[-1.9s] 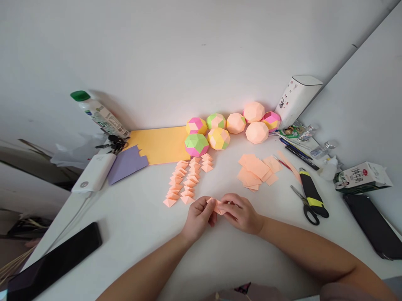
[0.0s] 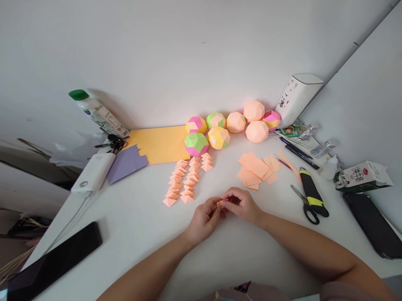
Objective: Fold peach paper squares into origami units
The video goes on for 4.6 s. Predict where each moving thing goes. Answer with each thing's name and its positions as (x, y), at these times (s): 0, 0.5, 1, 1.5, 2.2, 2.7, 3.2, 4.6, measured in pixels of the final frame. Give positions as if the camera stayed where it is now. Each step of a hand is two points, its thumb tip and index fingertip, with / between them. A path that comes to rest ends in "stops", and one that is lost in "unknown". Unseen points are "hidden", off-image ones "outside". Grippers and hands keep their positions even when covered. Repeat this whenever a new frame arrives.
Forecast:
left hand: (221, 206)/(225, 202) (221, 208)/(224, 201) (223, 206)/(225, 210) (221, 204)/(228, 209) (222, 204)/(224, 209) (221, 203)/(222, 209) (221, 205)/(222, 210) (216, 199)/(219, 204)
right hand: (221, 203)/(224, 203) (222, 200)/(226, 206) (222, 202)/(228, 207) (221, 202)/(228, 208) (223, 203)/(229, 208) (223, 207)/(228, 208) (227, 208)/(231, 210) (225, 203)/(228, 204)

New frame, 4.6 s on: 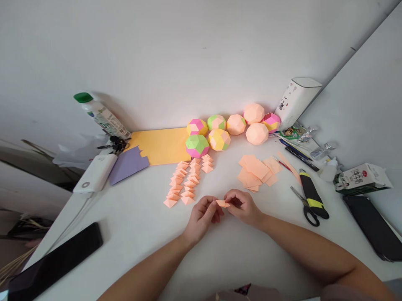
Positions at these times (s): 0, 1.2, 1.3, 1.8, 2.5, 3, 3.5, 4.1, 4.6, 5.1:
left hand: (216, 200)/(219, 205) (217, 202)/(220, 197) (218, 203)/(221, 197) (220, 206)/(225, 198) (221, 210)/(223, 199) (221, 209)/(223, 202) (223, 211)/(224, 201) (218, 201)/(218, 207) (218, 201)/(221, 200) (218, 205)/(221, 196)
right hand: (226, 205)/(228, 205) (225, 206)/(222, 209) (224, 205)/(221, 207) (225, 203)/(223, 204) (225, 210)/(225, 211) (228, 210)/(231, 211) (223, 206)/(228, 208) (223, 210)/(230, 215) (225, 208)/(221, 210) (224, 207)/(219, 209)

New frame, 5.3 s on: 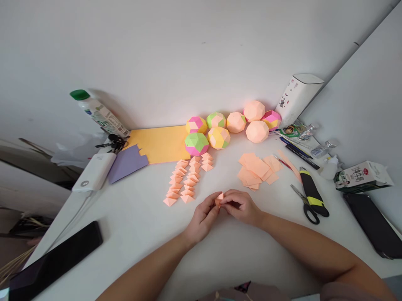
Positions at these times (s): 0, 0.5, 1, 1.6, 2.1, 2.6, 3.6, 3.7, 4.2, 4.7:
peach paper origami unit: (220, 199) (220, 201) (224, 203) (223, 200) (221, 200) (221, 202) (220, 200) (220, 199) (218, 199) (215, 188)
left hand: (218, 206)/(222, 194) (220, 207)/(222, 195) (221, 210)/(226, 197) (218, 204)/(220, 193) (217, 201)/(221, 199) (219, 200)/(218, 204) (214, 196)/(214, 198) (214, 196)/(214, 199) (211, 194)/(214, 204) (228, 215)/(216, 226)
right hand: (224, 204)/(221, 207) (224, 204)/(226, 201) (225, 211)/(222, 198) (227, 205)/(227, 204) (225, 200)/(222, 202) (224, 200)/(223, 202) (225, 199)/(225, 201) (225, 198)/(226, 200) (225, 197)/(227, 200) (220, 182)/(221, 185)

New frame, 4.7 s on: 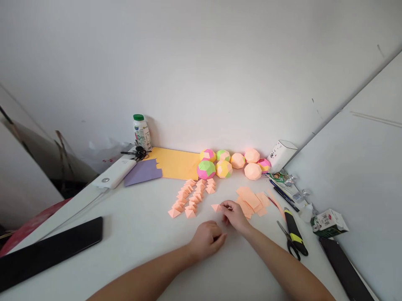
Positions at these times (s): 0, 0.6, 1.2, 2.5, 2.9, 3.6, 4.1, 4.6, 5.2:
peach paper origami unit: (215, 207) (210, 191) stops
peach paper square: (249, 198) (249, 198) (248, 197) (244, 204) (220, 219) (220, 220) (222, 224) (222, 226) (222, 227)
left hand: (223, 233)/(212, 242) (223, 250)/(214, 256) (225, 247)/(217, 255) (225, 229)/(223, 244) (220, 214)/(226, 219) (218, 216)/(225, 219) (224, 220)/(223, 229) stops
right hand: (220, 204)/(220, 207) (213, 192)/(212, 192) (240, 201)/(239, 197) (251, 200)/(247, 202) (222, 228)/(216, 226) (226, 222)/(227, 227) (226, 225)/(233, 233) (225, 225)/(231, 229) (224, 224)/(223, 226)

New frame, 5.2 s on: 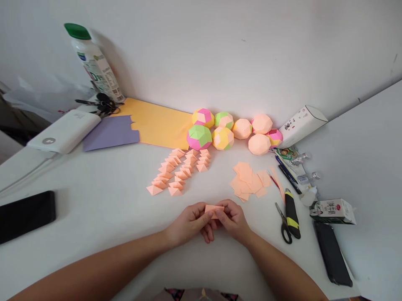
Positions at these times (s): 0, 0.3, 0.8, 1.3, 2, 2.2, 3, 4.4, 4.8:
left hand: (216, 210)/(215, 219) (215, 210)/(214, 219) (215, 210)/(214, 219) (215, 210)/(214, 219) (216, 210)/(212, 222) (216, 209)/(213, 220) (213, 220)/(218, 226) (210, 208)/(204, 213) (214, 209)/(211, 212)
right hand: (218, 210)/(216, 211) (218, 211)/(216, 213) (218, 211)/(216, 214) (218, 211)/(215, 212) (218, 211)/(214, 208) (218, 211)/(215, 210) (213, 223)/(217, 227) (221, 213)/(221, 214) (219, 212)/(221, 214)

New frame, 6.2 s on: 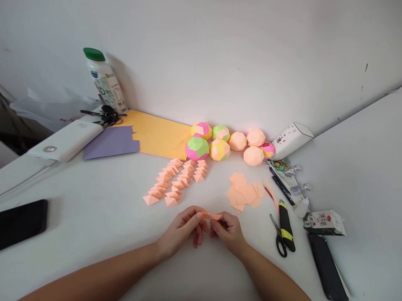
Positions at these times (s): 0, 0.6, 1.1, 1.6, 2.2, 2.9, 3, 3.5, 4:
peach paper square: (211, 216) (211, 220) (209, 220) (208, 220) (209, 220) (209, 223) (208, 224) (209, 222) (208, 218)
left hand: (203, 211)/(206, 219) (206, 217)/(207, 222) (206, 218)/(208, 219) (206, 218)/(208, 218) (206, 217)/(209, 220) (208, 220)/(211, 218) (209, 223)/(211, 217) (207, 214)/(205, 231) (206, 212)/(205, 226)
right hand: (213, 221)/(213, 226) (213, 221)/(207, 223) (214, 221)/(208, 222) (213, 220)/(208, 222) (215, 225)/(210, 217) (214, 221)/(210, 219) (214, 220)/(211, 221) (220, 217)/(218, 221) (211, 227)/(208, 225)

